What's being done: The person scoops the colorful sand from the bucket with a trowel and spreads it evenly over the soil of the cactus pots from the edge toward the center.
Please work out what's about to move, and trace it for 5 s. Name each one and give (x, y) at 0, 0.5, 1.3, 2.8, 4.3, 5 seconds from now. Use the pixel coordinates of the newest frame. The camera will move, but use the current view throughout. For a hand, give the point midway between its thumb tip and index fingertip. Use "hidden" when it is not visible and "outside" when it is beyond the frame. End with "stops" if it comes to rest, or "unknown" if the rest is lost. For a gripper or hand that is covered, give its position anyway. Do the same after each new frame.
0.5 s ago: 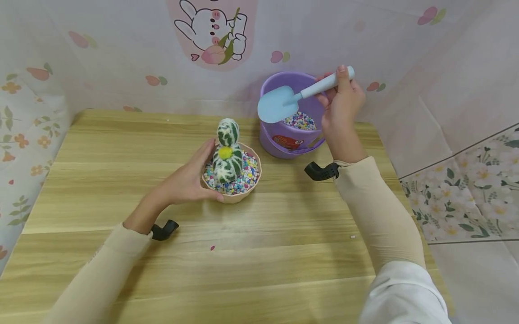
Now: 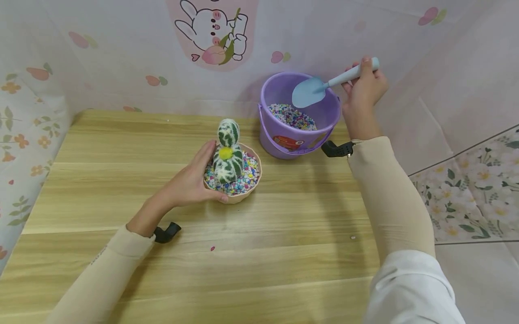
light blue plastic trowel: (325, 86) (318, 81) (294, 88) (297, 104) (301, 105) (301, 106)
right hand: (368, 55) (351, 53) (311, 56) (308, 73) (311, 71) (312, 70)

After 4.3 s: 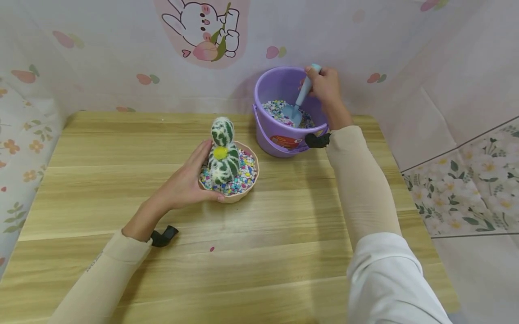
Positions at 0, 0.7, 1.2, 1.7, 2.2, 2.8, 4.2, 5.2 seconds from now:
light blue plastic trowel: (298, 105) (298, 107) (297, 106) (297, 101) (302, 93) (315, 88) (312, 101) (299, 112)
right hand: (309, 70) (310, 69) (314, 67) (321, 62) (334, 60) (356, 60) (352, 75) (340, 85)

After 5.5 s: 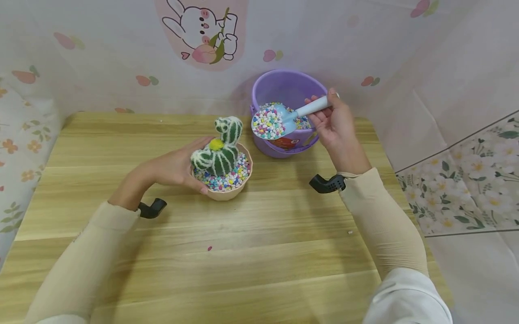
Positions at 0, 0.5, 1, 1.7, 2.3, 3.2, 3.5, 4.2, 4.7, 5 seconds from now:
light blue plastic trowel: (294, 114) (294, 116) (295, 119) (293, 129) (295, 136) (289, 145) (288, 144) (286, 141) stops
right hand: (334, 90) (334, 92) (336, 96) (335, 106) (336, 114) (328, 121) (328, 120) (326, 113) (325, 111) (321, 111)

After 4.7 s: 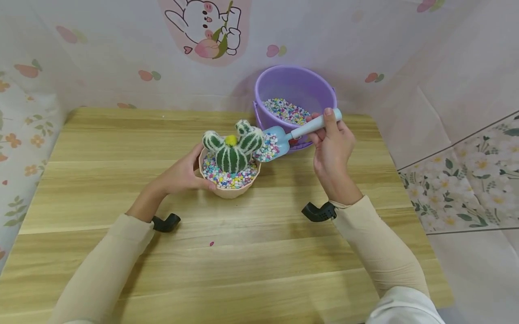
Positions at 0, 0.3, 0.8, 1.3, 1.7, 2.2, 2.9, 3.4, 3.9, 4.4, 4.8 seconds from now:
light blue plastic trowel: (289, 136) (286, 137) (283, 133) (279, 132) (277, 127) (269, 124) (269, 121) (276, 113) (313, 81) (301, 107) (305, 103)
left hand: (219, 162) (219, 160) (220, 158) (219, 155) (217, 154) (218, 155) (218, 152) (216, 149) (199, 134) (185, 137) unknown
right hand: (329, 108) (325, 108) (320, 103) (313, 98) (308, 93) (295, 90) (292, 90) (307, 79) (339, 45) (300, 106) (315, 85)

